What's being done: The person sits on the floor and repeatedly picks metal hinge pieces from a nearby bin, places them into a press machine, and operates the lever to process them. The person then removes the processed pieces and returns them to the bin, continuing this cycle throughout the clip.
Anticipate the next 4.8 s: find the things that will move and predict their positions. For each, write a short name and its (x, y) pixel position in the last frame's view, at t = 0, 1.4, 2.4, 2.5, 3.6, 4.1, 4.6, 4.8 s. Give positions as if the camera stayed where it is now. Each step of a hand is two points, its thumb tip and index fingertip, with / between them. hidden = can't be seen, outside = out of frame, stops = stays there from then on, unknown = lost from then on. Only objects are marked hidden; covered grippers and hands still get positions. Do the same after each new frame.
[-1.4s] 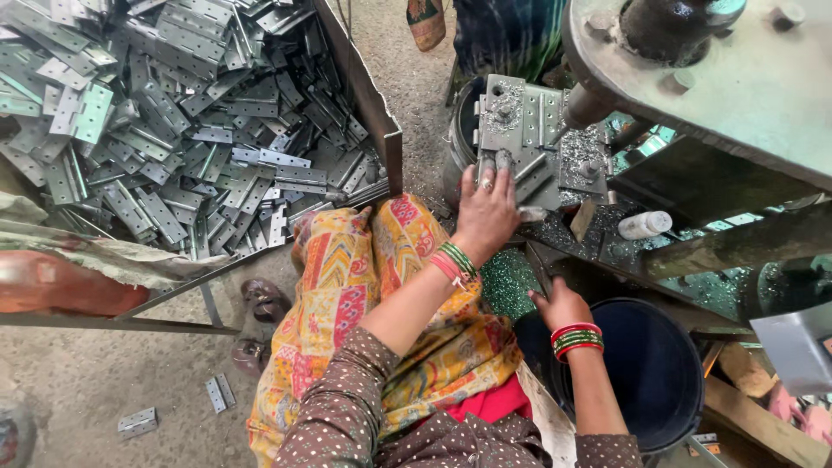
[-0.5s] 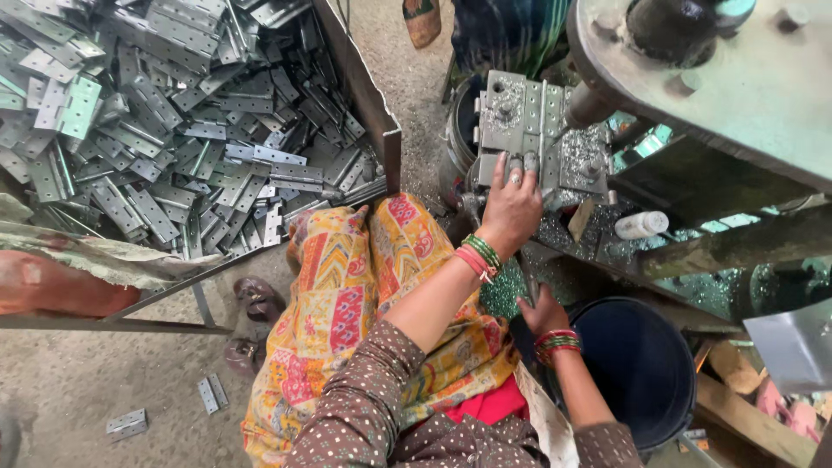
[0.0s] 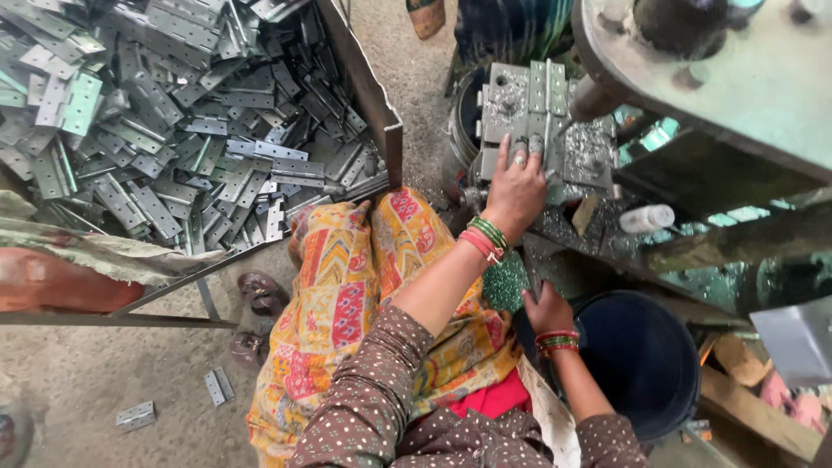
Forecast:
metal press lever handle: (532, 276) (528, 277) (551, 267) (552, 269) (547, 273) (525, 281) (535, 284) (531, 279)
steel hinge with holes: (545, 146) (545, 130) (543, 170) (547, 186) (545, 176) (543, 164) (546, 146) (542, 144)
left hand: (535, 182)/(531, 170) (537, 175)/(531, 155) (532, 218)/(531, 211) (534, 215)/(535, 199) (533, 206)/(534, 177) (529, 197)/(528, 178) (539, 175)/(537, 160) (541, 177)/(531, 169)
right hand: (520, 293)/(535, 294) (519, 295)/(537, 292) (550, 272)/(570, 257) (552, 271)/(572, 255) (544, 280)/(560, 271) (511, 299)/(530, 295) (528, 291)/(547, 290) (524, 291)/(543, 288)

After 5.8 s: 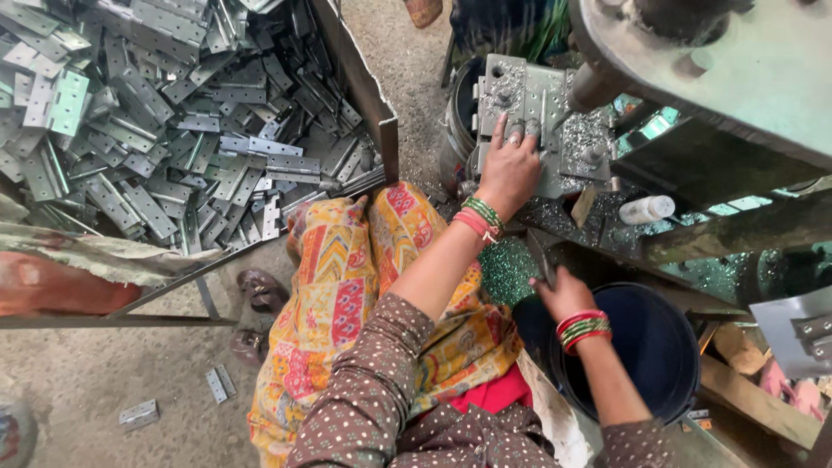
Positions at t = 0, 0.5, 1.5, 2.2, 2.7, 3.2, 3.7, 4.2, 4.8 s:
metal press lever handle: (543, 263) (537, 275) (548, 267) (550, 267) (542, 262) (546, 266) (530, 276) (536, 277) (544, 265)
steel hinge with holes: (543, 120) (543, 123) (542, 112) (542, 112) (542, 112) (542, 112) (543, 102) (544, 89) (544, 73)
steel hinge with holes: hidden hidden (272, 146) (364, 111) (530, 160) (542, 174) (541, 158) (542, 146) (543, 126)
left hand: (531, 165)/(526, 161) (537, 169)/(529, 161) (299, 160)/(294, 144) (343, 134)/(341, 128) (524, 202)/(526, 156) (546, 197)/(531, 168) (532, 187)/(528, 167) (535, 170)/(531, 151) (532, 165)/(528, 152)
right hand: (532, 286)/(555, 287) (527, 286)/(545, 285) (535, 288)/(551, 293) (537, 282)/(556, 282) (533, 281)/(556, 281) (533, 279)/(556, 277) (520, 292)/(534, 293) (527, 287)/(544, 285) (537, 281)/(556, 278)

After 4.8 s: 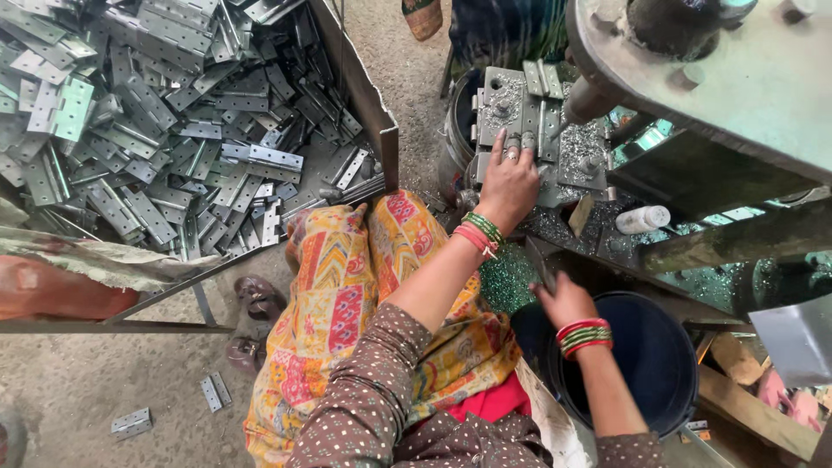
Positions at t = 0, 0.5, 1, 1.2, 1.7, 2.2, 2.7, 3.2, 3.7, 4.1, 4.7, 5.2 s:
metal press lever handle: (542, 269) (542, 273) (527, 278) (544, 266) (545, 269) (543, 275) (539, 272) (537, 278) (528, 272) (533, 280) (538, 276) (540, 272)
steel hinge with holes: (541, 131) (543, 129) (539, 113) (543, 134) (550, 181) (508, 156) (539, 164) (538, 160) (541, 136) (541, 129) (544, 114) (539, 116)
left hand: (530, 170)/(526, 157) (529, 172)/(526, 156) (531, 159)/(528, 151) (536, 187)/(531, 180) (555, 196)/(555, 187) (504, 174)/(487, 138) (532, 190)/(528, 169) (531, 188)/(527, 171) (533, 185)/(527, 160) (534, 172)/(527, 155) (539, 163)/(532, 151) (477, 178)/(475, 162)
right hand: (535, 286)/(553, 283) (529, 290)/(554, 291) (518, 290)/(534, 289) (533, 287)/(553, 286) (532, 283)/(554, 284) (531, 290)/(553, 288) (529, 289)/(549, 290) (526, 291)/(543, 288) (517, 288)/(532, 286) (524, 290)/(539, 290) (528, 289)/(547, 291) (531, 292)/(543, 293)

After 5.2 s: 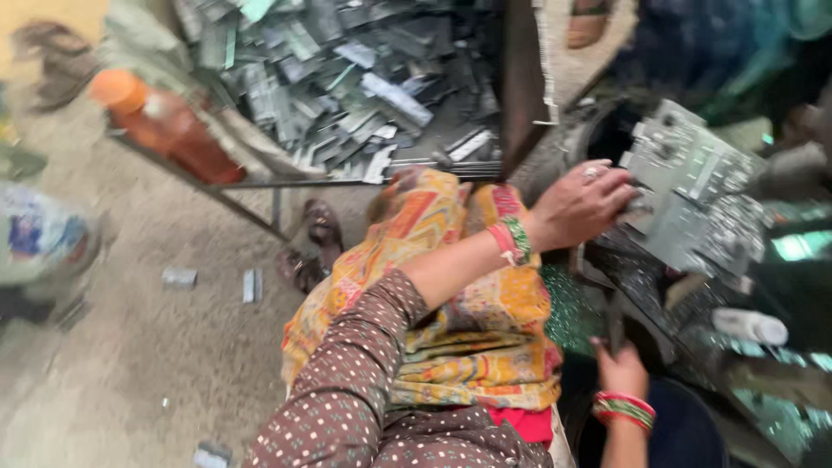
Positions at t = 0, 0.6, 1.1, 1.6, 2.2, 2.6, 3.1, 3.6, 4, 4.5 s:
metal press lever handle: (615, 325) (634, 327) (633, 321) (624, 320) (621, 327) (629, 326) (597, 325) (602, 326) (622, 319) (610, 327)
steel hinge with holes: (698, 175) (698, 175) (698, 175) (698, 175) (698, 175) (719, 166) (720, 160) (731, 143) (735, 131) hidden
steel hinge with holes: (400, 101) (417, 110) (414, 129) (556, 119) (659, 230) (683, 222) (682, 213) (694, 199) (699, 184) (697, 187)
left hand: (618, 205)/(623, 189) (414, 102)/(425, 90) (409, 132)/(414, 118) (517, 119)/(544, 99) (633, 260)/(641, 228) (671, 244)/(679, 213) (662, 245)/(669, 223) (674, 234)/(671, 215) (669, 226)/(670, 210) (668, 223)/(668, 210)
right hand: (597, 340)/(608, 347) (612, 337)/(623, 351) (611, 334)/(624, 346) (605, 334)/(627, 344) (603, 335)/(631, 341) (610, 335)/(633, 345) (580, 334)/(599, 336) (585, 334)/(601, 337) (602, 337)/(624, 347) (592, 337)/(615, 352)

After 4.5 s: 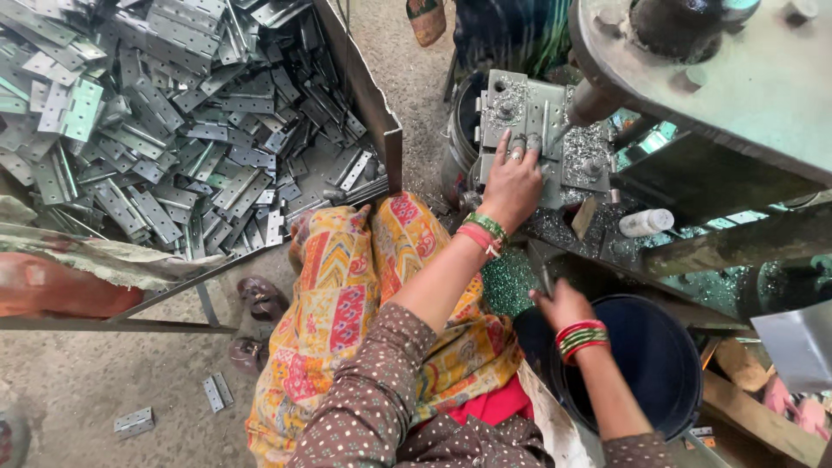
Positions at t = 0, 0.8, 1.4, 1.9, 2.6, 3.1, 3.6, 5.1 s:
metal press lever handle: (542, 274) (558, 276) (557, 275) (555, 271) (533, 276) (538, 271) (536, 278) (562, 283)
steel hinge with holes: (545, 129) (544, 155) (528, 156) (545, 171) (542, 152) (549, 133) (548, 124) (547, 114)
left hand: (534, 170)/(530, 159) (539, 204)/(533, 197) (543, 180)/(546, 164) (540, 208)/(534, 183) (539, 189)/(532, 167) (539, 178)/(533, 162) (539, 167)/(535, 154) (444, 179)/(443, 158)
right hand: (531, 290)/(557, 293) (582, 257)/(591, 258) (571, 263)/(580, 266) (560, 268)/(573, 267) (518, 291)/(543, 281) (524, 289)/(540, 286) (529, 290)/(544, 284) (413, 360)/(407, 341)

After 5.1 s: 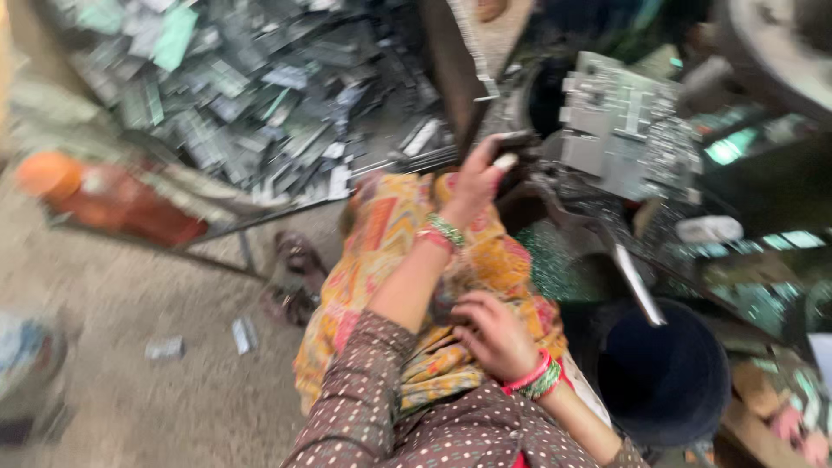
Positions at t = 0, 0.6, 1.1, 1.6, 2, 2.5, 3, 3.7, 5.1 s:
metal press lever handle: (633, 279) (622, 274) (629, 275) (629, 275) (621, 279) (591, 283) (604, 266) (605, 270) (631, 282)
steel hinge with holes: (633, 110) (633, 110) (633, 110) (633, 110) (633, 110) (642, 102) (641, 85) (647, 72) hidden
steel hinge with holes: hidden hidden (346, 133) (595, 160) (619, 173) (626, 161) (627, 143) (635, 125) (631, 201)
left hand: (517, 160)/(520, 138) (304, 153)/(304, 131) (327, 147)/(322, 128) (598, 180)/(599, 173) (608, 198)/(610, 174) (616, 187)/(611, 174) (617, 178)/(609, 169) (622, 173)/(613, 161) (616, 224)/(617, 211)
right hand: (463, 330)/(461, 310) (623, 296)/(650, 278) (622, 286)/(641, 286) (613, 282)/(627, 281) (599, 292)/(623, 296) (573, 293)/(588, 300) (585, 293)/(605, 300) (587, 295)/(606, 299) (638, 276)/(658, 273)

